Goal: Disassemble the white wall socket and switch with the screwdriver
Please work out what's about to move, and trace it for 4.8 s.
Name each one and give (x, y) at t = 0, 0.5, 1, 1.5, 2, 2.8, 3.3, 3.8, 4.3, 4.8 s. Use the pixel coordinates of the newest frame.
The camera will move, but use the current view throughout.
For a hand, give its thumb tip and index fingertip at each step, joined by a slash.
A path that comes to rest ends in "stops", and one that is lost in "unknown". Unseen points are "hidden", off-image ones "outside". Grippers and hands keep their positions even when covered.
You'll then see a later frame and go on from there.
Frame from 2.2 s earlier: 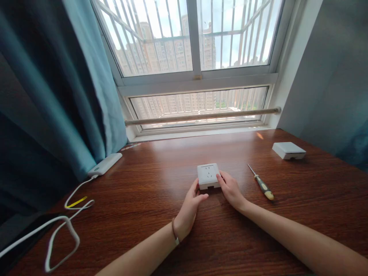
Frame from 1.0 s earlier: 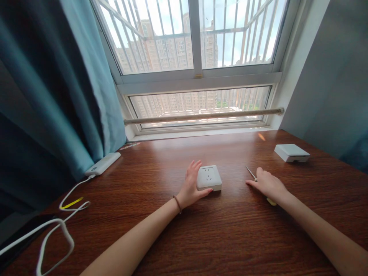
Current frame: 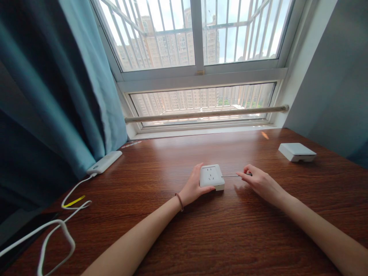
yellow and grey screwdriver: (247, 175) (248, 173) (247, 174) (247, 174) (247, 174) (247, 176) (247, 175) (246, 176) (251, 209) (263, 194)
white socket cover frame: (212, 176) (212, 176) (212, 176) (212, 176) (212, 176) (212, 176) (211, 175) (209, 172) (217, 190) (236, 169)
left hand: (213, 189)/(206, 164) (213, 189)/(205, 165) (214, 189)/(206, 165) (214, 188)/(206, 165) (214, 187)/(205, 165) (214, 189)/(206, 165) (214, 188)/(206, 165) (210, 183)/(202, 163) (219, 208)/(206, 179) (218, 193)/(210, 170)
right hand: (248, 178)/(236, 175) (248, 176)/(238, 173) (247, 177)/(238, 174) (247, 178)/(239, 175) (248, 178)/(239, 175) (246, 179)/(239, 179) (247, 179)/(240, 178) (245, 178)/(238, 175) (239, 206)/(233, 197) (250, 186)/(250, 188)

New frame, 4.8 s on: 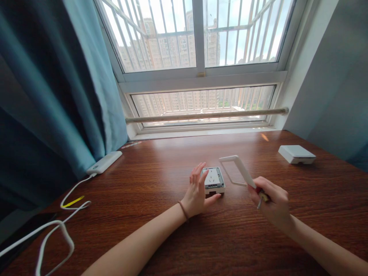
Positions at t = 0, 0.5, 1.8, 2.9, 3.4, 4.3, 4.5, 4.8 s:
yellow and grey screwdriver: (263, 196) (253, 178) (250, 178) (250, 176) (245, 197) (217, 198) (207, 190) (190, 169)
white socket cover frame: (236, 171) (246, 168) (247, 167) (251, 167) stops
left hand: (218, 195)/(210, 171) (210, 181)/(207, 169) (213, 185)/(209, 171) (214, 186)/(209, 170) (217, 199)/(219, 196) (209, 185)/(223, 194) (198, 176)/(211, 184) (180, 159)/(191, 164)
right hand: (250, 188)/(250, 190) (250, 174)/(250, 175) (248, 176)/(250, 179) (247, 173)/(250, 176) (237, 212)/(235, 200) (233, 217)/(222, 214) (232, 221)/(221, 216) (234, 197)/(225, 189)

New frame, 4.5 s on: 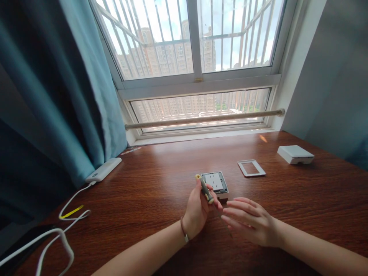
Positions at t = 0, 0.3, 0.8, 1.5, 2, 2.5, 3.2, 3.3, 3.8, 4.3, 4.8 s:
yellow and grey screwdriver: (208, 195) (191, 174) (184, 152) (192, 159) (195, 160) stops
left hand: (199, 181)/(212, 188) (181, 165)/(191, 169) (192, 154)/(190, 149) (202, 163)/(200, 159) (205, 165)/(203, 161) stops
right hand: (234, 226)/(223, 221) (236, 201)/(227, 193) (218, 195)/(218, 172) stops

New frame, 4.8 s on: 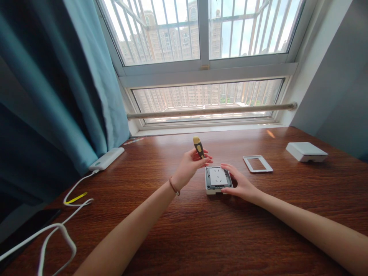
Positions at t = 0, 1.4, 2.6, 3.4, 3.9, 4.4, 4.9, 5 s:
left hand: (211, 159)/(208, 153) (208, 156)/(203, 148) (209, 155)/(204, 149) (206, 155)/(199, 146) (209, 159)/(204, 152) stops

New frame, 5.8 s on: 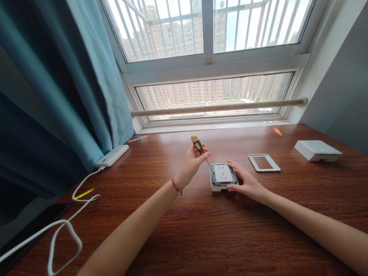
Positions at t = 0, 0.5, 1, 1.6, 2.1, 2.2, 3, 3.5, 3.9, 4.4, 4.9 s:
yellow and grey screwdriver: (200, 149) (200, 148) (203, 146) (199, 150) (227, 171) (234, 178) (197, 145) (219, 154) (237, 141) (231, 151) (225, 148)
left hand: (211, 153)/(207, 147) (211, 153)/(207, 146) (211, 153)/(208, 147) (205, 153)/(202, 149) (226, 177)/(229, 170) (228, 182)/(233, 178) (205, 151)/(204, 150) (219, 163)/(219, 157) (214, 179)/(206, 152) (216, 189)/(215, 163) (217, 189)/(216, 165)

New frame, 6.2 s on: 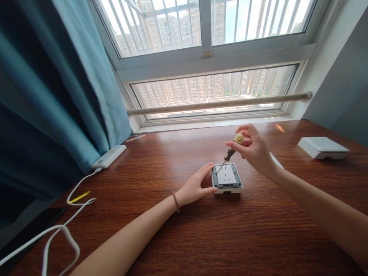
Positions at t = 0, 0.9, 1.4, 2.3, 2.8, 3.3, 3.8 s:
right hand: (229, 143)/(235, 136) (233, 137)/(231, 131) (234, 139)/(235, 137) (233, 139)/(228, 125) (234, 138)/(234, 135) (235, 139)/(228, 132) (233, 139)/(227, 127)

